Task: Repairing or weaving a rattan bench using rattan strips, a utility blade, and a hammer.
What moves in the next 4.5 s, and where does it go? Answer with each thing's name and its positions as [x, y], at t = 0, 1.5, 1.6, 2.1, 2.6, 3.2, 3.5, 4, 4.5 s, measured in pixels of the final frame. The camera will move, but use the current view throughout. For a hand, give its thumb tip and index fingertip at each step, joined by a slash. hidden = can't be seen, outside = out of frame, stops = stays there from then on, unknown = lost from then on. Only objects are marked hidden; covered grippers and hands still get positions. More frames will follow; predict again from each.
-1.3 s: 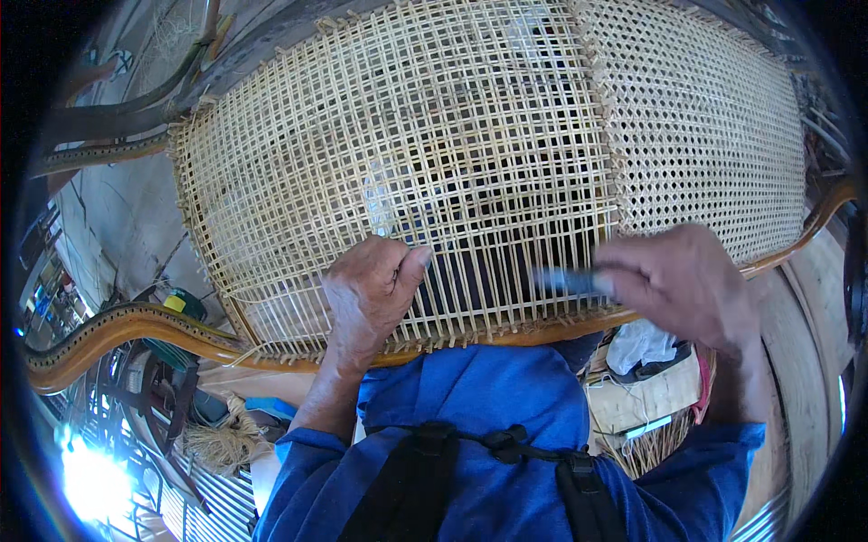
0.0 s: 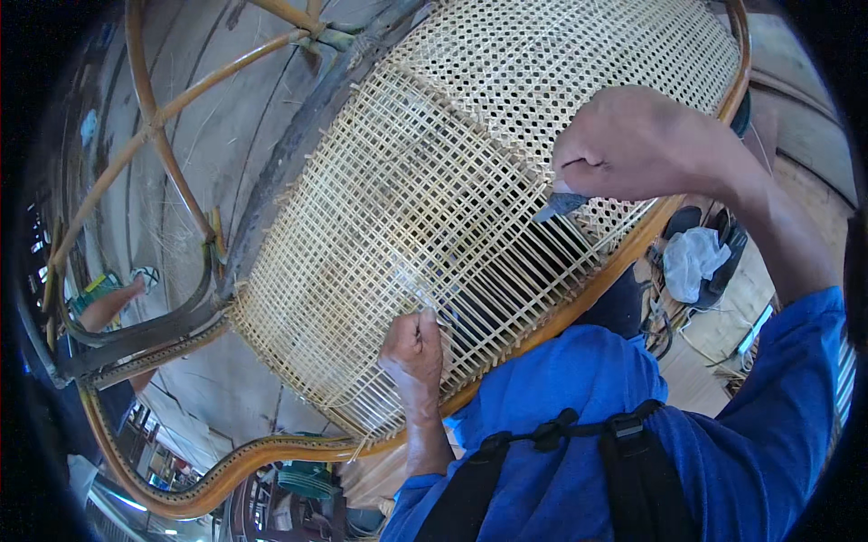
utility knife with dark wrapped handle: [564, 202] [574, 228] [565, 204] [620, 188] [585, 197] [572, 182] [573, 191] [627, 261] [426, 219]
left hand: [427, 313]/[423, 323] [546, 331]/[516, 291] [554, 327]/[520, 281] [562, 309]/[527, 266] [630, 261]/[607, 198] [628, 230]/[607, 170] [622, 244]/[609, 189] [618, 287]/[600, 244] [465, 227]/[394, 178]
right hand: [579, 178]/[606, 173] [587, 211]/[591, 198] [585, 200]/[587, 189] [639, 194]/[632, 182] [620, 209]/[616, 183] [617, 188]/[611, 174] [625, 218]/[615, 187] [698, 257]/[684, 223] [637, 305]/[640, 293]

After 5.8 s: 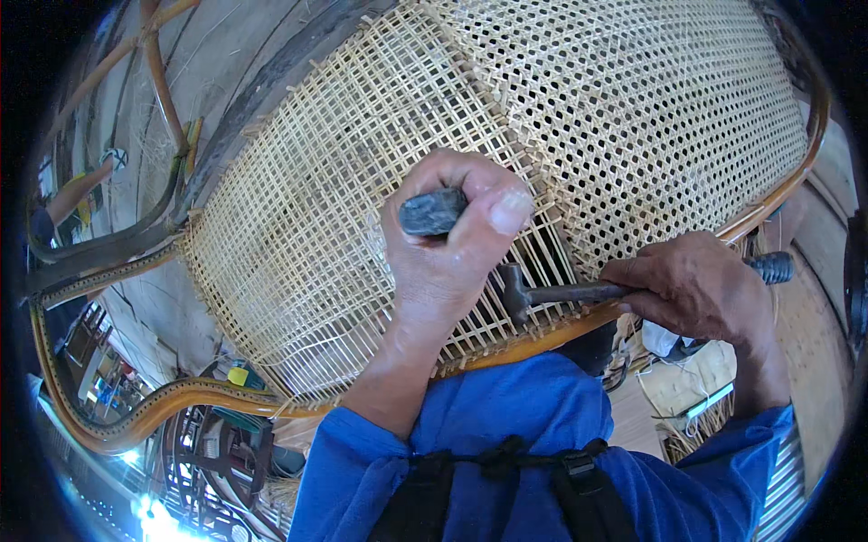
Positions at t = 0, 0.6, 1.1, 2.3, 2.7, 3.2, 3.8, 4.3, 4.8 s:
utility knife with dark wrapped handle: [435, 213] [450, 230] [412, 229] [455, 211] [353, 254] [401, 248] [363, 257] [450, 451] [503, 383]
small metal hammer: [617, 289] [624, 260] [606, 281] [616, 289] [613, 300] [595, 268] [583, 295] [642, 368] [582, 331]
left hand: [515, 201]/[494, 195] [527, 205]/[508, 204] [486, 202]/[476, 204] [524, 188]/[503, 190] [400, 220]/[398, 220] [461, 214]/[450, 218] [413, 229]/[412, 234] [437, 475]/[422, 433] [506, 382]/[506, 363]
right hand: [633, 304]/[620, 282] [642, 285]/[625, 263] [623, 295]/[608, 272] [625, 309]/[612, 276] [622, 319]/[608, 292] [606, 303]/[594, 277] [590, 308]/[578, 287] [635, 387]/[628, 383] [582, 343]/[587, 338]

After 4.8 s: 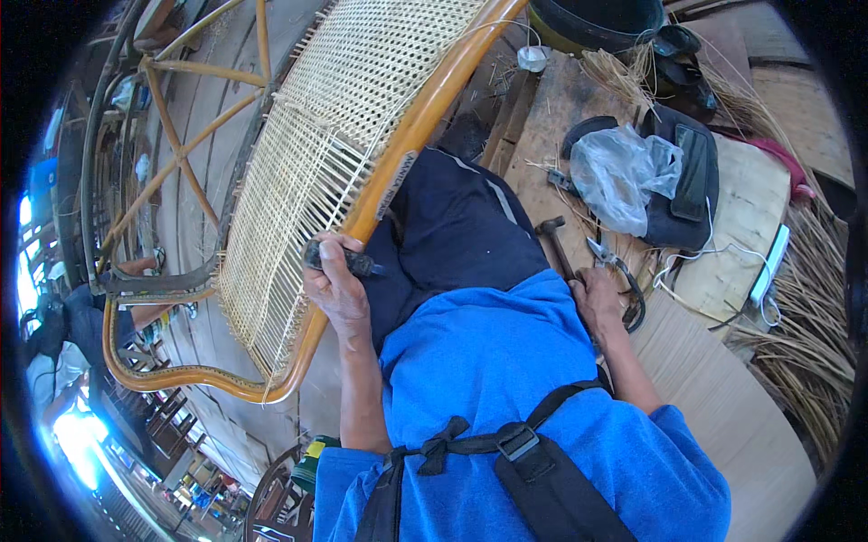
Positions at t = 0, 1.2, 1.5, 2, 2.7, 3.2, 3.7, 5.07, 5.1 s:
utility knife with dark wrapped handle: [346, 260] [454, 217] [482, 171] [477, 195] [497, 187] [521, 189] stops
left hand: [324, 241]/[345, 242] [354, 316]/[313, 301] [352, 325]/[319, 310] [354, 326]/[325, 313] [356, 328]/[332, 316] stops
right hand: [574, 281]/[580, 275] [457, 197]/[440, 215] [479, 154]/[472, 168] [462, 161]/[467, 169] [484, 144]/[482, 163] [505, 146]/[500, 161] [501, 150]/[501, 166] [496, 146]/[491, 162] [498, 146]/[492, 162]

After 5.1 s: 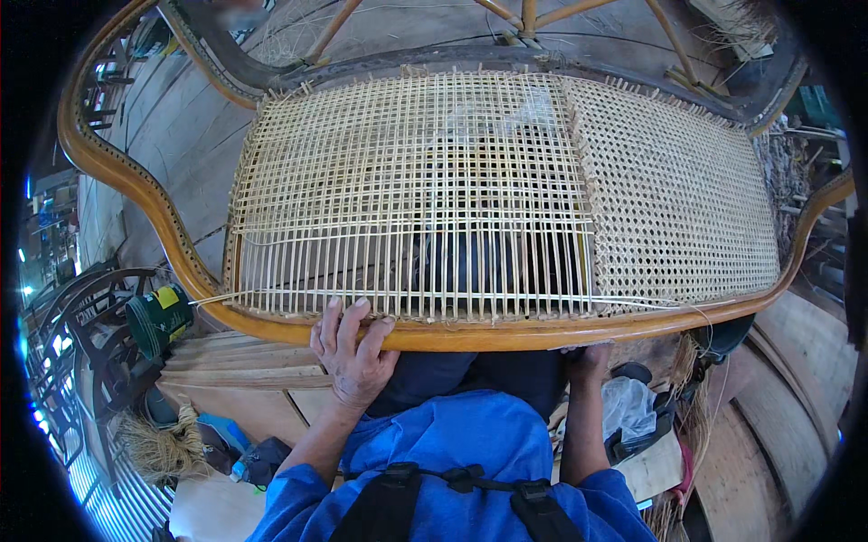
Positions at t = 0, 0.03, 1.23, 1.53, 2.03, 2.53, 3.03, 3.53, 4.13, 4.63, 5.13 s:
utility knife with dark wrapped handle: [574, 355] [574, 355] [575, 348] [575, 345] [574, 347] [575, 349] [575, 349] [560, 343] [578, 293] hidden hidden
left hand: [383, 337]/[388, 325] [383, 337]/[388, 325] [381, 336]/[385, 322] [378, 337]/[383, 322] [379, 336]/[380, 320] [379, 339]/[382, 321] [381, 337]/[384, 322] [371, 333]/[373, 319] [340, 318]/[340, 306] [356, 337]/[335, 306] [384, 324]/[360, 289]
right hand: [597, 321]/[582, 323] [597, 320]/[581, 322] [601, 316]/[581, 325] [598, 319]/[582, 320] [607, 316]/[580, 319] [602, 318]/[584, 322] [600, 315]/[584, 318] [585, 314]/[568, 315] [588, 278]/[582, 277] [583, 261]/[587, 255] [605, 297]/[601, 289]

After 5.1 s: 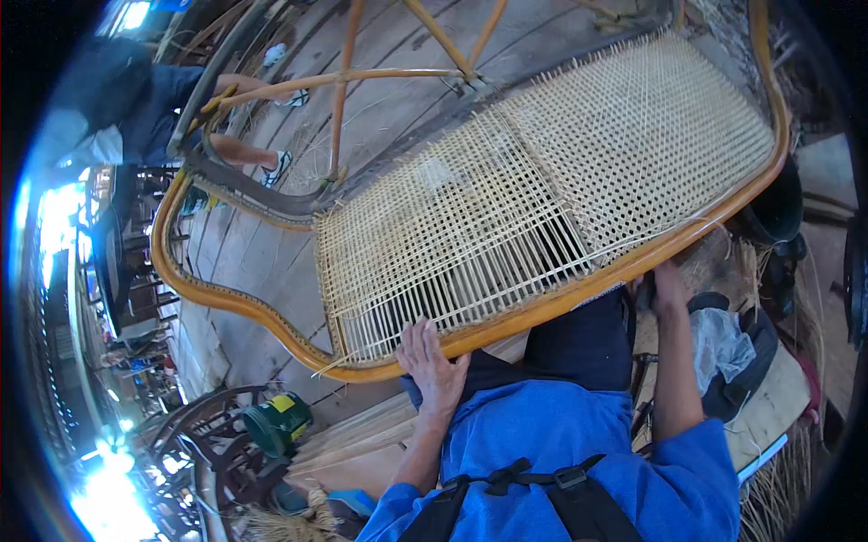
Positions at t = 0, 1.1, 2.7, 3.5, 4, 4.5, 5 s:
utility knife with dark wrapped handle: hidden hidden [429, 351] [467, 279] [491, 233] [453, 264] [448, 266]
left hand: [462, 351]/[426, 323] [481, 322]/[454, 289] [439, 340]/[437, 340] [276, 494]/[298, 502] [501, 236]/[496, 253] [464, 250]/[479, 260] [460, 270]/[457, 279]
right hand: [651, 251]/[647, 247] [448, 314]/[445, 295] [469, 272]/[469, 273] [446, 279]/[443, 270] [692, 151]/[683, 155] [511, 246]/[517, 245] [494, 270]/[498, 265]

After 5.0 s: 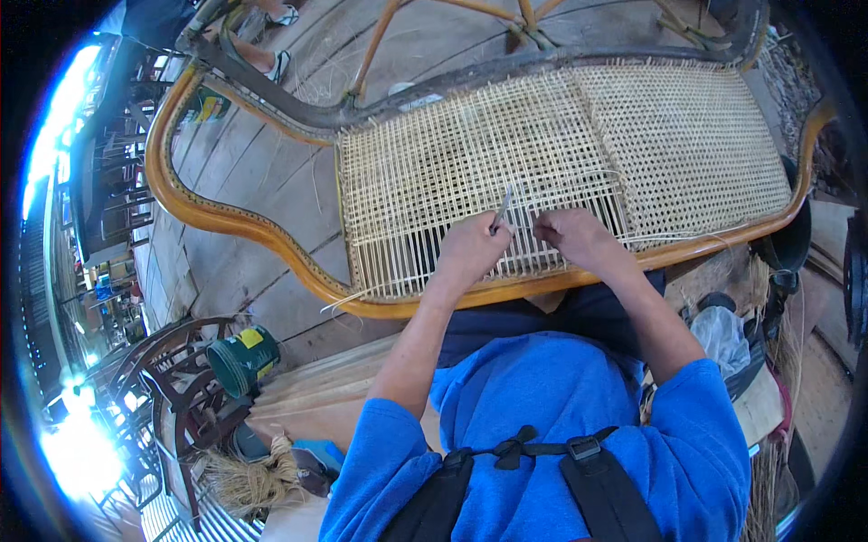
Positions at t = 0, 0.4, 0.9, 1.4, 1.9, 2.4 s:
utility knife with dark wrapped handle: [498, 220] [487, 221] [468, 239] [477, 253] [472, 253] [466, 254]
thin rattan strip: [532, 225] [541, 199] [532, 207] [536, 224] [530, 227] [528, 230]
left hand: [512, 226]/[502, 234] [495, 225]/[484, 227] [505, 230]/[495, 230] [534, 243]/[497, 243] [514, 239]/[491, 240] [508, 242]/[496, 241]
right hand: [539, 233]/[541, 229] [556, 220]/[558, 216] [549, 217]/[553, 218] [555, 226]/[563, 225] [553, 225]/[558, 227] [552, 232]/[554, 231]

